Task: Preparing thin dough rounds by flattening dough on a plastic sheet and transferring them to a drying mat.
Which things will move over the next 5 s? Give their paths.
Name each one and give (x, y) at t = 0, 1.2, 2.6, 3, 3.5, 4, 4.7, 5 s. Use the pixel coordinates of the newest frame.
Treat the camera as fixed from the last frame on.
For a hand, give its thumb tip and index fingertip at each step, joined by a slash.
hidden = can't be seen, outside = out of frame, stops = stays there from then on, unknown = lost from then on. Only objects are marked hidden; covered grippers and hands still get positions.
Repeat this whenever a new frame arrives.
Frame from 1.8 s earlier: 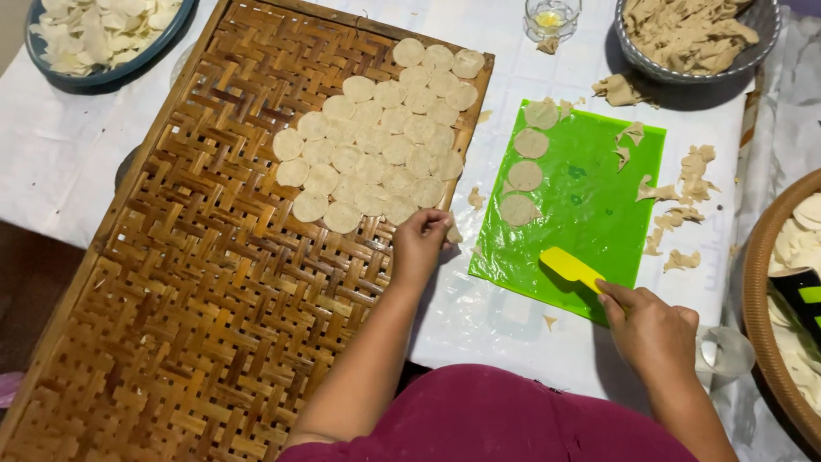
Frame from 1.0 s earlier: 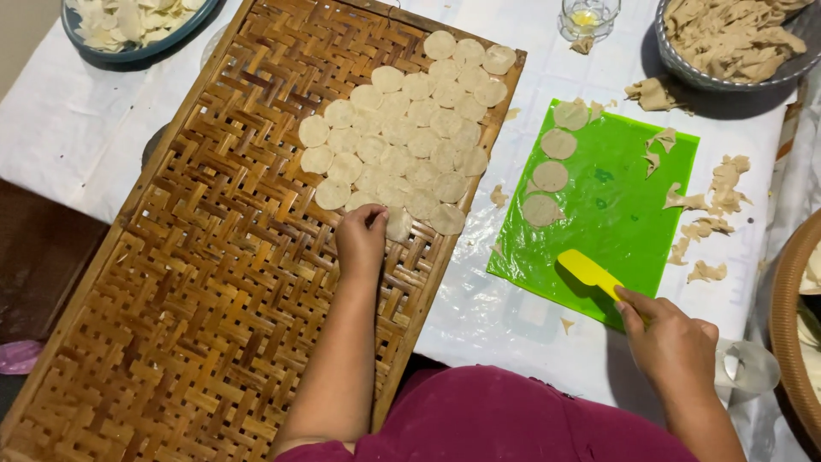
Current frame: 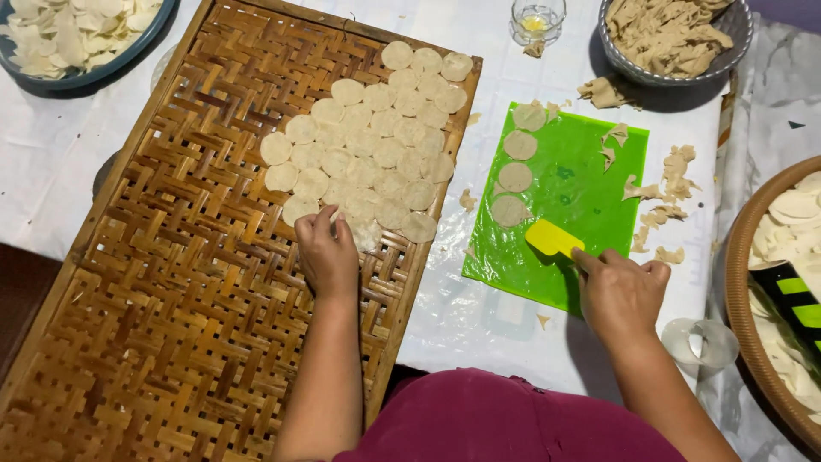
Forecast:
yellow plastic spatula: (564, 245) (569, 223) (568, 251) (565, 255) (579, 229) (553, 156) (499, 188) (500, 206)
thin dough round: (508, 210) (513, 210) (304, 221) (306, 233) (302, 221) stops
thin dough round: (520, 145) (520, 145) (520, 145) (520, 145) (520, 145) (520, 145) (454, 180) (451, 199)
left hand: (340, 219)/(335, 208) (508, 209)/(503, 200) (299, 221)/(298, 213) (290, 230)/(290, 222) (297, 224)/(269, 205) (457, 272)/(463, 257) (428, 180)/(452, 190) (437, 196)/(442, 191)
right hand: (582, 268)/(579, 255) (590, 250)/(579, 239) (593, 279)/(594, 269) (589, 283)/(589, 274) (598, 254)/(602, 244) (573, 165)/(561, 168) (526, 212)/(516, 201) (526, 232)/(513, 211)

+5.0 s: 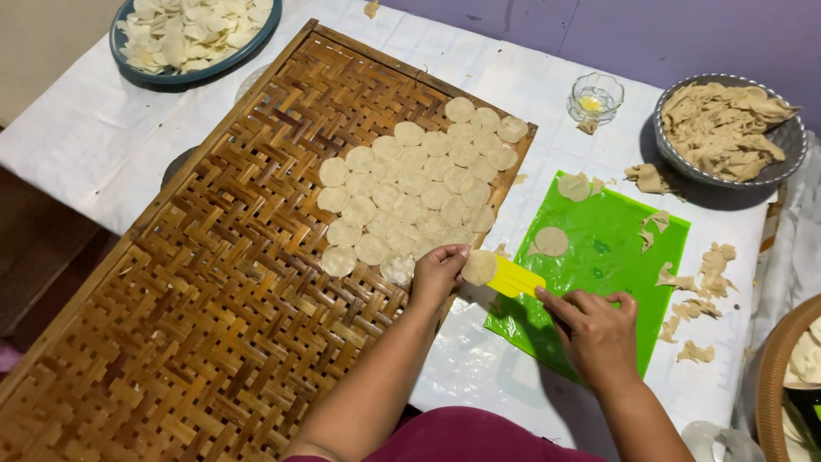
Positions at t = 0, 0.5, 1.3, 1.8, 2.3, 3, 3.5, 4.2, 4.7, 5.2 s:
yellow plastic spatula: (526, 282) (534, 277) (588, 285) (581, 270) (556, 256) (523, 272) (520, 279) (531, 278) (534, 274) (607, 245)
thin dough round: (550, 241) (550, 241) (550, 241) (550, 241) (518, 234) (475, 256) (404, 255) (312, 212) (308, 211) (312, 205)
thin dough round: (478, 267) (320, 200) (299, 185) (303, 176) stops
left hand: (464, 256)/(469, 252) (313, 194)/(302, 174) (276, 182)/(258, 160) (330, 193)/(313, 172) (437, 234)/(445, 226) (461, 251)/(461, 246) (398, 245)/(401, 239) (304, 214)/(303, 206) (297, 222)/(266, 187) (461, 251)/(469, 243)
right hand: (548, 314)/(539, 291) (558, 308)/(555, 292) (606, 319)/(607, 307) (595, 288)/(597, 283) (576, 290)/(571, 277) (549, 305)/(542, 285) (549, 311)/(539, 292) (556, 313)/(552, 295) (559, 310)/(556, 291) (622, 272)/(627, 263)

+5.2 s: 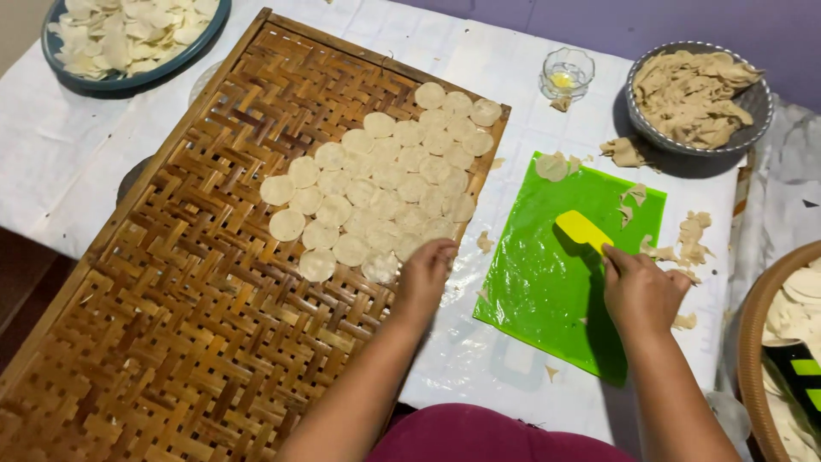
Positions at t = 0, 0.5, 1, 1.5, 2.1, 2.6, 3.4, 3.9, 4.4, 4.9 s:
yellow plastic spatula: (591, 236) (577, 201) (571, 179) (538, 222) (532, 269) (550, 287) (569, 292) (608, 291) (685, 326) (701, 292)
thin dough round: (552, 167) (552, 167) (546, 157) (491, 212) (470, 261) (262, 220) (290, 164) (280, 164) stops
left hand: (449, 254)/(455, 246) (540, 287)/(521, 241) (517, 278)/(510, 246) (448, 216)/(483, 227) (468, 250)/(470, 248) (254, 214)/(251, 212) (273, 157)/(277, 154) (298, 151)/(265, 129) (537, 289)/(530, 257) (538, 299)/(537, 268)
right hand: (608, 262)/(612, 252) (601, 215)/(582, 214) (584, 199)/(576, 194) (574, 245)/(562, 229) (562, 289)/(554, 277) (586, 311)/(580, 296) (601, 322)/(597, 303) (617, 337)/(614, 311) (671, 356)/(676, 339) (671, 315)/(689, 303)

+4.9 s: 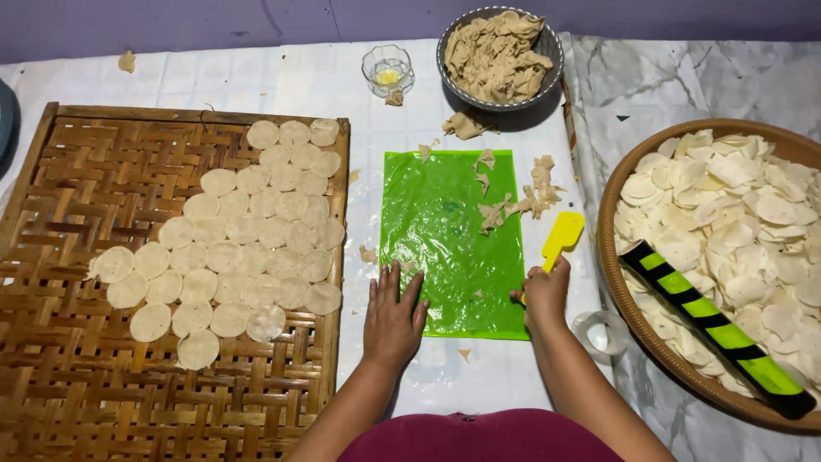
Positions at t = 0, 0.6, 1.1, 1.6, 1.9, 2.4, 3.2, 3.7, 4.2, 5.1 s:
yellow plastic spatula: (558, 244) (522, 192) (493, 156) (507, 169) (505, 227) (479, 182) (555, 80) (520, 100) (513, 103) (516, 158)
small clump of dough scraps: (463, 126) (463, 126) (453, 116) (443, 126) (450, 147) (437, 148) stops
ragged dough trimmings: (540, 186) (497, 176) (491, 152) (491, 152) (481, 178) (455, 217) stops
lump of beige dough: hidden hidden hidden hidden hidden hidden hidden (494, 96) (486, 94) (488, 152)
left hand: (429, 303)/(420, 273) (426, 297)/(417, 269) (389, 210)/(386, 185) (422, 141)/(441, 120) (447, 160)/(446, 150) (398, 205)/(399, 169) (445, 103)/(430, 82) (466, 82)/(440, 69) (462, 72)/(435, 47) (465, 138)/(469, 105)
right hand: (542, 272)/(554, 255) (528, 218)/(525, 193) (518, 158)/(501, 143) (528, 166)/(514, 152) (518, 239)/(511, 217) (506, 197)/(489, 173) (577, 59)/(570, 62) (520, 65)/(521, 72) (508, 69)/(506, 81) (529, 122)/(526, 127)

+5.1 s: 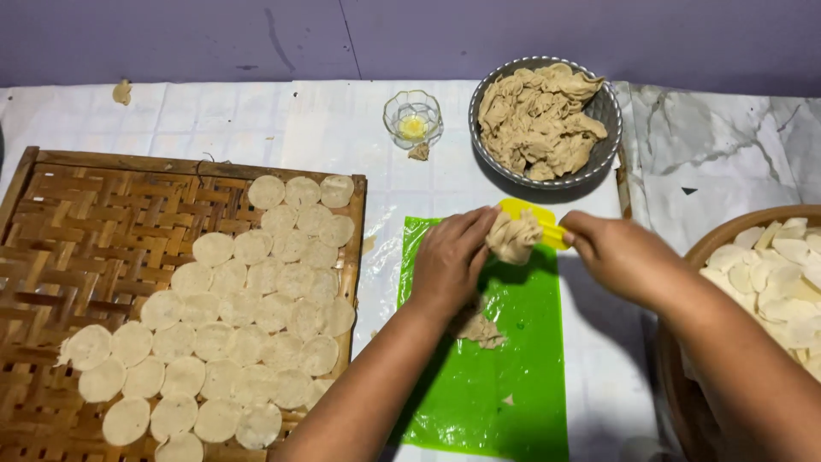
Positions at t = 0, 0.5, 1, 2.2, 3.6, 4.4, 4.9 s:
yellow plastic spatula: (544, 227) (491, 327) (553, 338) (580, 351) stops
black and green striped rolling pin: (762, 426) (762, 426) (762, 426) (566, 327) (474, 310) (465, 302) (461, 294)
lump of beige dough: (513, 236) (459, 306) (458, 314) stops
left hand: (488, 245)/(496, 208) (441, 330)/(452, 298) (430, 329)/(439, 297) (365, 326)/(361, 290) (422, 304)/(414, 269) (408, 280)/(402, 251) (402, 275)/(403, 240)
right hand: (571, 238)/(565, 236) (515, 386)/(488, 334) (563, 419)/(563, 355) (580, 386)/(585, 335) (472, 328)/(502, 287) (478, 281)/(493, 250) (474, 269)/(491, 242)

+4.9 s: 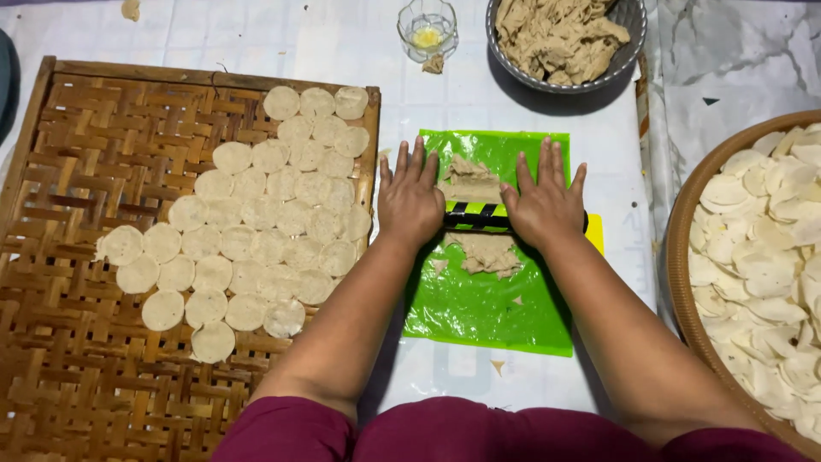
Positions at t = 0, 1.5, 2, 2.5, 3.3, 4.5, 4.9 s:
black and green striped rolling pin: (488, 216) (492, 294) (492, 309) (497, 336) (492, 290) (489, 323) (489, 349)
left hand: (433, 187)/(433, 155) (456, 241)/(439, 207) (455, 270)/(446, 237) (463, 313)/(445, 269) (465, 275)/(450, 239) (458, 338)/(444, 292) (445, 364)/(448, 336)
right hand: (504, 182)/(521, 158) (525, 240)/(540, 215) (523, 278)/(536, 248) (518, 330)/(535, 285) (512, 278)/(537, 247) (512, 333)/(527, 286) (537, 366)/(531, 328)

